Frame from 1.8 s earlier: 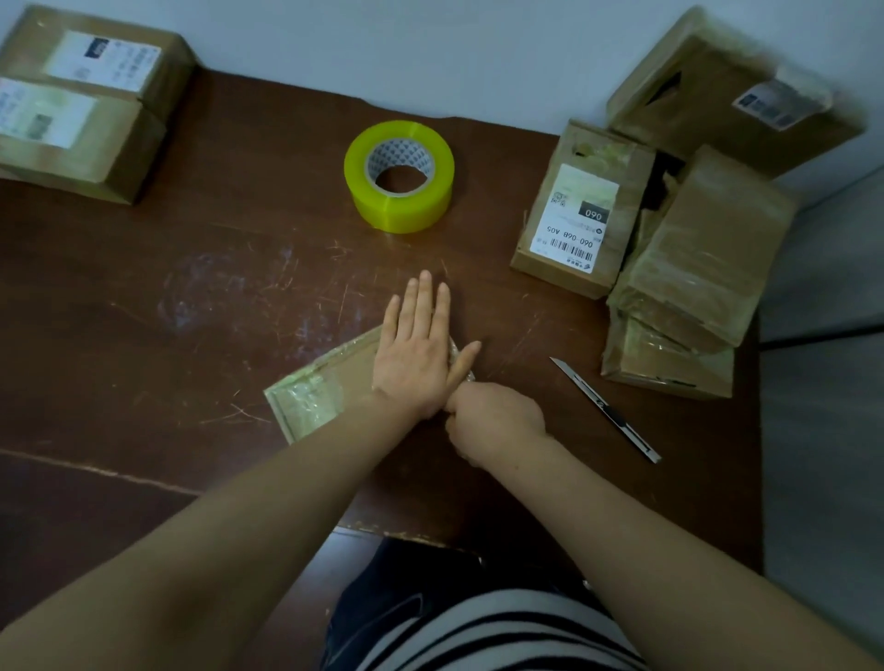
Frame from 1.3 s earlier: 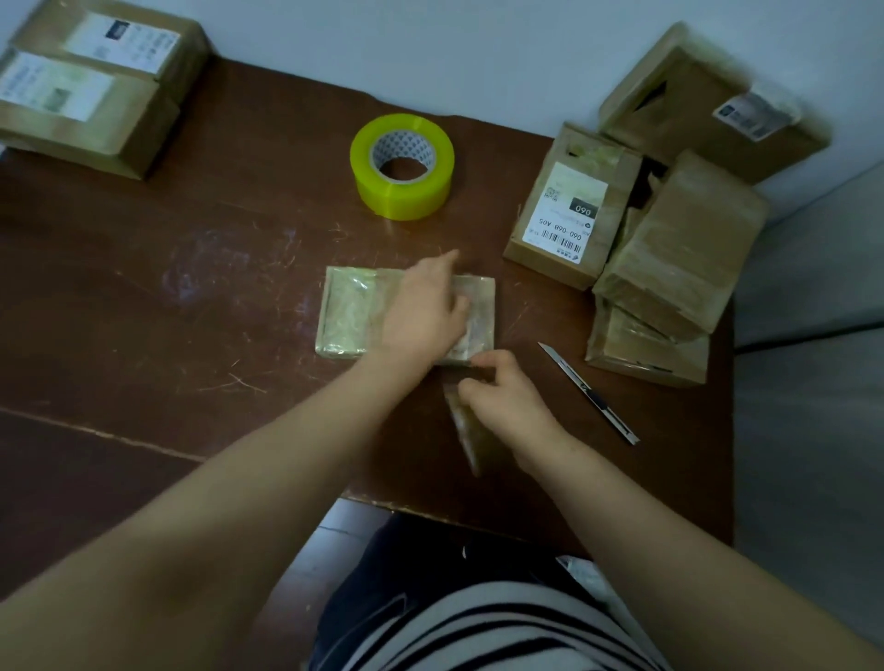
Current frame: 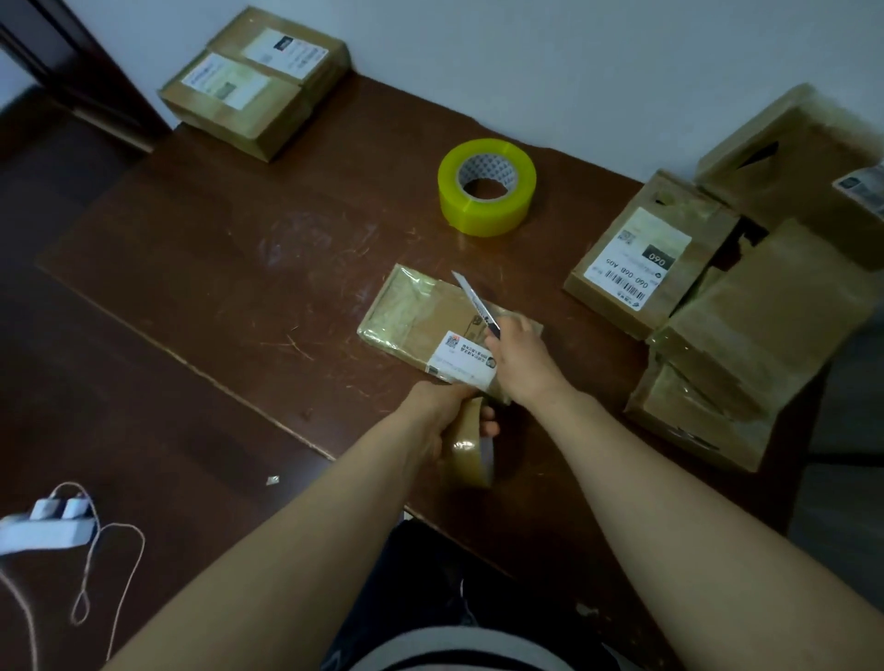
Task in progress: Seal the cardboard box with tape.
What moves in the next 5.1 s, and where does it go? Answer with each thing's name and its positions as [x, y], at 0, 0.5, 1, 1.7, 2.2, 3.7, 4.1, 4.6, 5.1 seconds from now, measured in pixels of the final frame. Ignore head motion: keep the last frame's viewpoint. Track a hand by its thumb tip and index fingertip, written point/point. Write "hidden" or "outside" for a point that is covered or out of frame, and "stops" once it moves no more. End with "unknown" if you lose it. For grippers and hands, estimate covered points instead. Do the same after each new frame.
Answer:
brownish clear tape roll: [471, 443] [453, 472] [457, 466] [455, 464] [446, 491] [551, 420] [582, 407] stops
metal utility knife: [483, 311] [499, 327] [504, 403] [571, 430] hidden [607, 474] stops
left hand: [475, 392]/[486, 399] [461, 422]/[471, 437] [459, 418]/[470, 433] [463, 418]/[470, 437] [454, 434]/[461, 451] [571, 379]/[556, 335] [623, 329]/[626, 350] [616, 323]/[625, 349] [618, 333]/[628, 354]
right hand: [486, 332]/[493, 326] [506, 339]/[500, 346] [527, 405]/[523, 404] [574, 438]/[580, 413] [457, 383]/[465, 332] [605, 346]/[601, 352] [643, 341]/[649, 317] [632, 348]/[633, 328] [635, 345]/[630, 349]

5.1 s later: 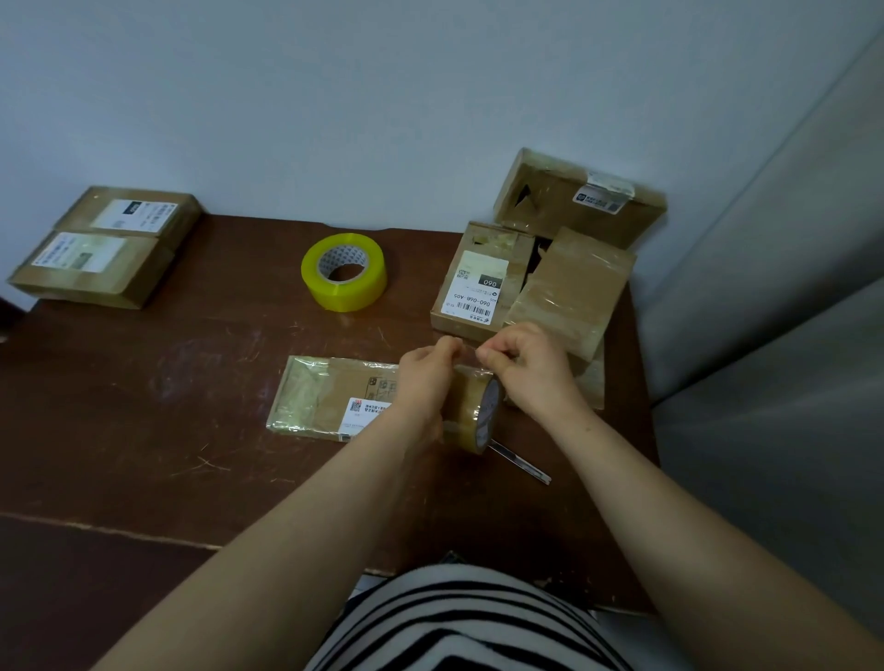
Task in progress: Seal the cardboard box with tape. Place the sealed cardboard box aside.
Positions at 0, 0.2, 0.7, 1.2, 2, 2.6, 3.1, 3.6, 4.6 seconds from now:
small flat taped cardboard box: [345, 400] [345, 400] [345, 400] [345, 400] [357, 400] [288, 386] [154, 369] [45, 336] [128, 203]
brownish clear tape roll: [472, 411] [488, 420] [499, 441] [497, 418] [520, 428] stops
left hand: [461, 342]/[472, 355] [477, 352]/[485, 362] [515, 379]/[521, 393] [459, 354]/[448, 331] [300, 405]/[258, 388] [179, 395]/[195, 401] [29, 404]/[19, 382] outside [17, 218]/[20, 206]
right hand: [476, 347]/[475, 351] [485, 350]/[484, 357] [512, 379]/[511, 388] [488, 444]/[486, 420] [413, 392]/[431, 388] [359, 335]/[358, 329] [219, 353]/[217, 338] [83, 327]/[109, 311] [144, 209]/[159, 204]

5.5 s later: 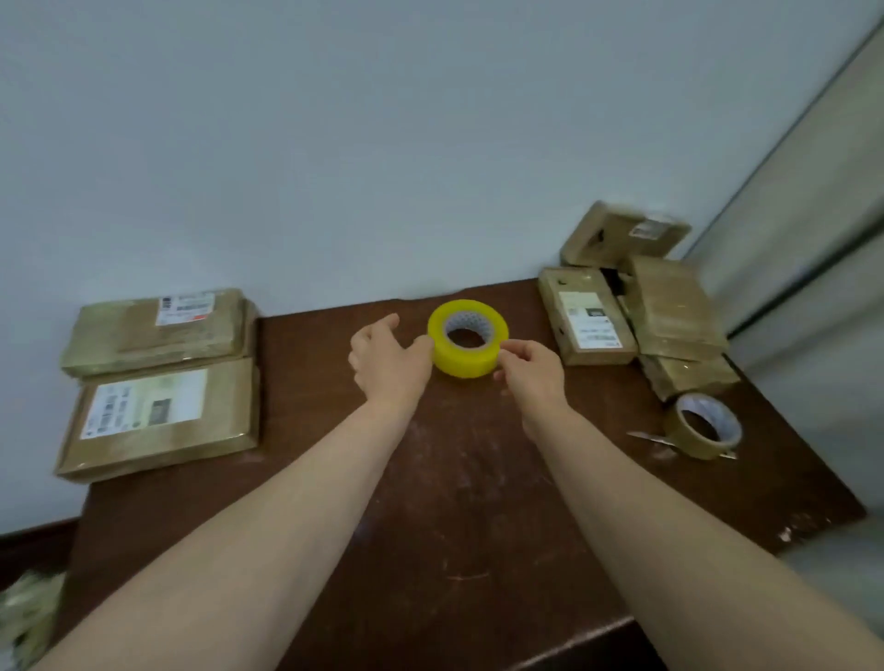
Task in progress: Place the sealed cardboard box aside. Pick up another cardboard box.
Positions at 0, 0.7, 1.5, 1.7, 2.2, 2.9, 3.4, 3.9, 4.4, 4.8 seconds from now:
torn cardboard box with 060 label: [586, 315] [586, 315] [580, 312] [580, 309] [608, 281] [621, 307] [609, 316] [608, 315] [578, 328] [558, 343]
left hand: [420, 336]/[395, 313] [602, 338]/[567, 328] [601, 328]/[560, 341] [599, 316]/[560, 323] [624, 327]/[611, 285] [656, 363]/[620, 325] [625, 396]/[595, 340] [574, 393]/[486, 372] [610, 369]/[592, 344] [588, 392]/[571, 367]
right hand: [502, 354]/[496, 348] [713, 363]/[704, 356] [675, 322]/[667, 302] [677, 323]/[669, 299] [653, 250]/[618, 279] [688, 312]/[641, 303] [710, 269]/[666, 277] [669, 338]/[677, 277] [673, 272]/[637, 260] [660, 347]/[629, 278]

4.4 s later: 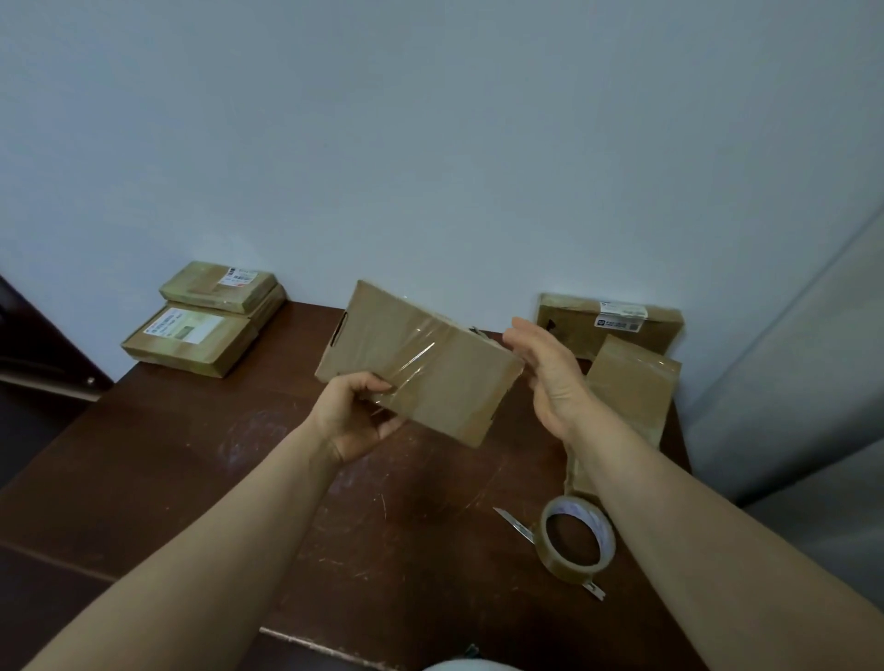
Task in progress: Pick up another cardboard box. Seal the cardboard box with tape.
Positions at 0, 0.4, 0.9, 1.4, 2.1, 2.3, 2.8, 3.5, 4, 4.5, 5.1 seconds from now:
torn cardboard box with 060 label: [420, 362] [395, 368] [423, 427] [405, 419] [401, 460] [403, 462] [403, 458] [402, 456] [406, 458] [415, 433] [422, 434]
left hand: [392, 396]/[398, 373] [369, 409]/[383, 389] [354, 386]/[356, 410] [342, 406]/[323, 428] [451, 462]/[450, 410] [452, 464]/[458, 410] [435, 479]/[448, 422] [433, 484]/[446, 421] [412, 457]/[396, 416] [359, 446]/[344, 432] [357, 432]/[350, 411]
right hand: [498, 333]/[503, 319] [464, 401]/[490, 335] [440, 389]/[460, 351] [446, 411]/[445, 350] [469, 423]/[474, 402] [470, 422]/[475, 403] [469, 426]/[473, 406] [469, 425]/[471, 405] [469, 425]/[471, 405] [483, 412]/[477, 410] [483, 440]/[486, 422]

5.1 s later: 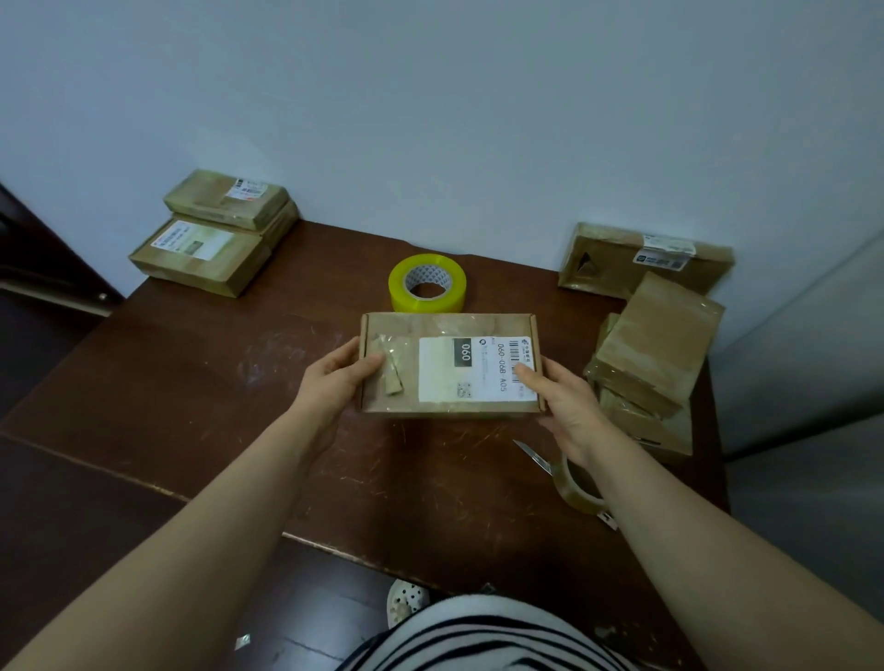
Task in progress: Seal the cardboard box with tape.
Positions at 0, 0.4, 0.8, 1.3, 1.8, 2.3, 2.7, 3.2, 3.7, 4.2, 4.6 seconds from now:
torn cardboard box with 060 label: [450, 364] [454, 377] [457, 372] [443, 372] [440, 378] [443, 365] [436, 364] [431, 368] [443, 408] [447, 409] [459, 406]
left hand: [382, 358]/[374, 336] [413, 405]/[380, 349] [402, 359]/[398, 358] [382, 336]/[387, 363] [390, 359]/[383, 386] [386, 361]/[388, 390] [378, 368]/[395, 393] [371, 369]/[380, 402] [390, 407]/[397, 442] [398, 427]/[391, 415] [443, 472]/[430, 416]
right hand: [512, 374]/[514, 356] [518, 381]/[512, 377] [520, 385]/[514, 372] [508, 383]/[502, 368] [423, 399]/[428, 413] [419, 403]/[425, 403] [423, 426]/[426, 406] [427, 438]/[417, 411] [429, 458]/[424, 434] [443, 497]/[441, 476] [458, 469]/[460, 468]

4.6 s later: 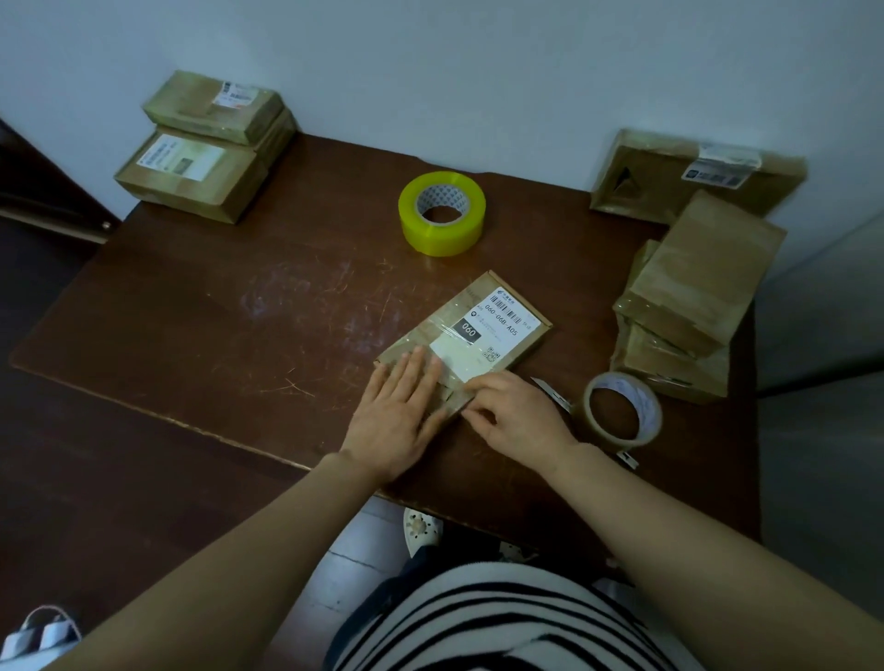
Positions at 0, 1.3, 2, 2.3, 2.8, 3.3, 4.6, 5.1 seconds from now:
brownish clear tape roll: [620, 411] [569, 348] [477, 330] [454, 351] [453, 409] [457, 410] [477, 429] hidden
torn cardboard box with 060 label: [464, 344] [447, 348] stops
left hand: [447, 412]/[433, 354] [548, 339]/[552, 307] [450, 286]/[440, 300] [415, 298]/[407, 313] [368, 312]/[363, 325] [373, 321]/[366, 332] [388, 331]/[383, 330] [389, 331]/[385, 330]
right hand: [464, 408]/[465, 407] [561, 394]/[562, 375] [463, 349]/[458, 355] [441, 340]/[440, 361] [437, 375]/[459, 406] [432, 369]/[458, 399] [459, 385]/[485, 429] [473, 415]/[484, 417]

